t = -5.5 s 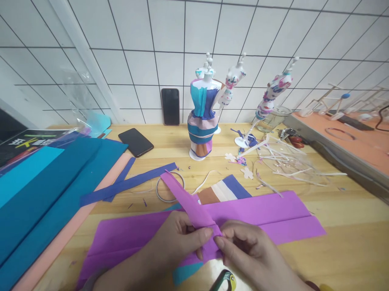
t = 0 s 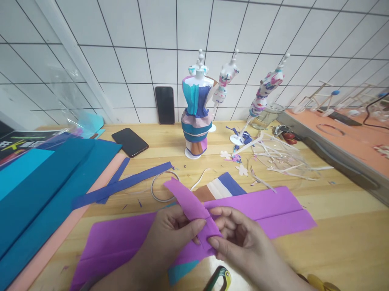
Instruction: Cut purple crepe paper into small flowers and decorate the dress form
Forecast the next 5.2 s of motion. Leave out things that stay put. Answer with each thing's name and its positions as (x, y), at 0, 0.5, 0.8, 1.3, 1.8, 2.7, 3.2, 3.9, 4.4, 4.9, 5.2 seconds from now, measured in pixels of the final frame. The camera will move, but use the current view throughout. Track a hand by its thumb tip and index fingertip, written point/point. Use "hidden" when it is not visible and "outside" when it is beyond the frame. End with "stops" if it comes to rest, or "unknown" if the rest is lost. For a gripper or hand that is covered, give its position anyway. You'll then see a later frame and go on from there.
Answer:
small purple crepe paper strip: (196, 214) (199, 219) (199, 219) (198, 223) (203, 235) (197, 219) (197, 220) (200, 221) (196, 218) stops
left hand: (207, 222)/(205, 227) (206, 212)/(208, 227) (212, 227)/(212, 230) (210, 230)/(213, 230) (212, 250)/(218, 246) (215, 235)/(222, 229) (203, 212)/(212, 234) (211, 225)/(215, 242) (205, 216)/(210, 238) (204, 214)/(210, 234) (209, 220)/(213, 233)
right hand: (208, 238)/(209, 215) (206, 237)/(207, 217) (206, 236)/(205, 217) (215, 260)/(208, 210) (214, 257)/(205, 254) (213, 247)/(209, 256) (209, 240)/(220, 259) (208, 233)/(223, 253) (209, 231)/(220, 248) (209, 231)/(219, 244) (208, 230)/(219, 242)

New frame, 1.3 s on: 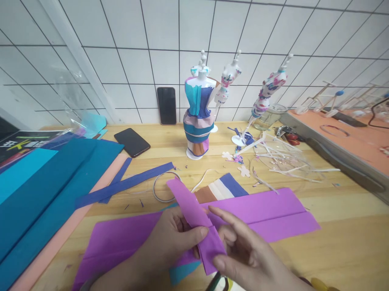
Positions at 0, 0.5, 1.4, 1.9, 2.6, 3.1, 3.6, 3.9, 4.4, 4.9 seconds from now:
small purple crepe paper strip: (200, 224) (205, 236) (199, 220) (199, 221) (202, 222) (198, 218) (197, 217) (198, 217) (200, 223) (209, 241)
left hand: (212, 231)/(215, 231) (215, 251)/(220, 247) (218, 236)/(224, 231) (205, 213)/(214, 236) (213, 226)/(217, 243) (207, 217)/(212, 239) (206, 215)/(212, 235) (211, 221)/(215, 234) (215, 230)/(218, 241) (218, 250)/(218, 227)
right hand: (217, 261)/(210, 211) (217, 258)/(207, 256) (215, 248)/(212, 258) (211, 241)/(223, 260) (210, 234)/(225, 255) (212, 232)/(222, 249) (211, 232)/(221, 245) (210, 231)/(221, 243) (212, 233)/(210, 218) (211, 239)/(211, 249)

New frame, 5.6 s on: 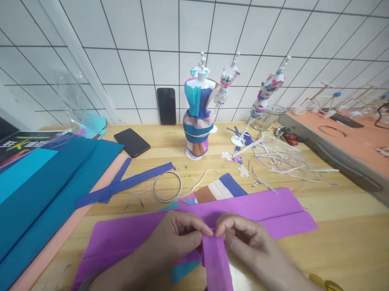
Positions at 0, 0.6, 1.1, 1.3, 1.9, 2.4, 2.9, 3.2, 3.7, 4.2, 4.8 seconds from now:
small purple crepe paper strip: (216, 259) (210, 246) (212, 242) (213, 242) (212, 246) (210, 239) (213, 240) (213, 239) (211, 227) (210, 228) (207, 224)
left hand: (212, 236)/(216, 238) (204, 224)/(210, 223) (204, 221)/(207, 218) (207, 222)/(208, 215) (210, 228)/(211, 215) (209, 224)/(206, 211) (211, 231)/(211, 216) (208, 237)/(211, 214) (214, 242)/(214, 216) (215, 244)/(218, 223) (218, 242)/(218, 225)
right hand: (216, 233)/(218, 242) (220, 240)/(208, 243) (214, 248)/(205, 238) (213, 245)/(207, 236) (214, 240)/(205, 239) (214, 240)/(203, 241) (215, 241)/(206, 238) (215, 239)/(206, 238) (214, 232)/(211, 242) (215, 228)/(219, 237) (213, 229)/(218, 240)

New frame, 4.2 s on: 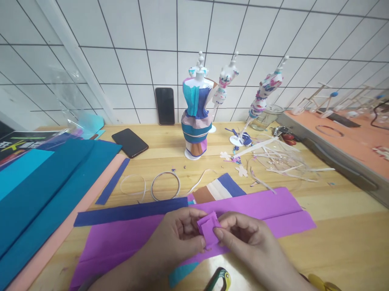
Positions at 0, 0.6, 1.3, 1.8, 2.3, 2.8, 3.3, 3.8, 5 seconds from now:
small purple crepe paper strip: (209, 229) (206, 224) (209, 237) (208, 237) (207, 240) (208, 245) (191, 209) (190, 203) (213, 252)
black and yellow thread snips: (218, 280) (218, 280) (218, 280) (218, 280) (218, 280) (218, 280) (218, 253) (219, 231) (236, 234)
left hand: (213, 246)/(216, 223) (217, 243)/(217, 226) (216, 242)/(217, 228) (215, 247)/(217, 227) (216, 253)/(221, 230) (214, 258)/(226, 229) (199, 217)/(199, 203) (199, 209)/(198, 204) (222, 269)/(223, 225)
right hand: (213, 229)/(217, 238) (212, 230)/(217, 241) (210, 229)/(210, 215) (211, 233)/(209, 218) (210, 240)/(204, 220) (213, 229)/(206, 217) unknown

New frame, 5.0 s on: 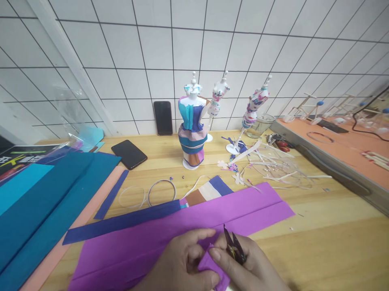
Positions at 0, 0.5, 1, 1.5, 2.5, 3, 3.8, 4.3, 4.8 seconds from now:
small purple crepe paper strip: (212, 267) (211, 260) (209, 259) (209, 263) (209, 247) (211, 252) (208, 250) (213, 256) (207, 247)
black and yellow thread snips: (235, 247) (235, 245) (234, 246) (233, 248) (233, 241) (236, 237) (235, 241) (240, 235) (238, 240)
left hand: (221, 284)/(222, 236) (221, 274)/(217, 233) (225, 284)/(221, 233) (226, 287)/(222, 235) (211, 252)/(206, 224) (213, 257)/(210, 228) (209, 237)/(205, 252) (219, 269)/(212, 264) (212, 249)/(206, 255)
right hand: (211, 249)/(211, 266) (211, 249)/(211, 264) (209, 249)/(209, 262) (209, 253)/(206, 264) (211, 248)/(210, 261) (214, 236)/(224, 262) (209, 254)/(221, 264) (215, 241)/(222, 255) (210, 248)/(229, 262)

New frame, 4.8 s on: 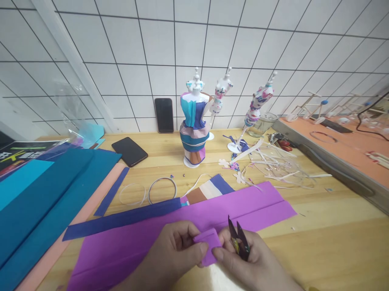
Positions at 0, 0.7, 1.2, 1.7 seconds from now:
small purple crepe paper strip: (208, 246) (209, 247) (194, 222) (208, 236)
left hand: (213, 248)/(207, 253) (217, 257)/(215, 260) (201, 226)/(201, 233) (215, 245)/(212, 250)
right hand: (211, 247)/(230, 261) (216, 243)/(220, 260) unknown

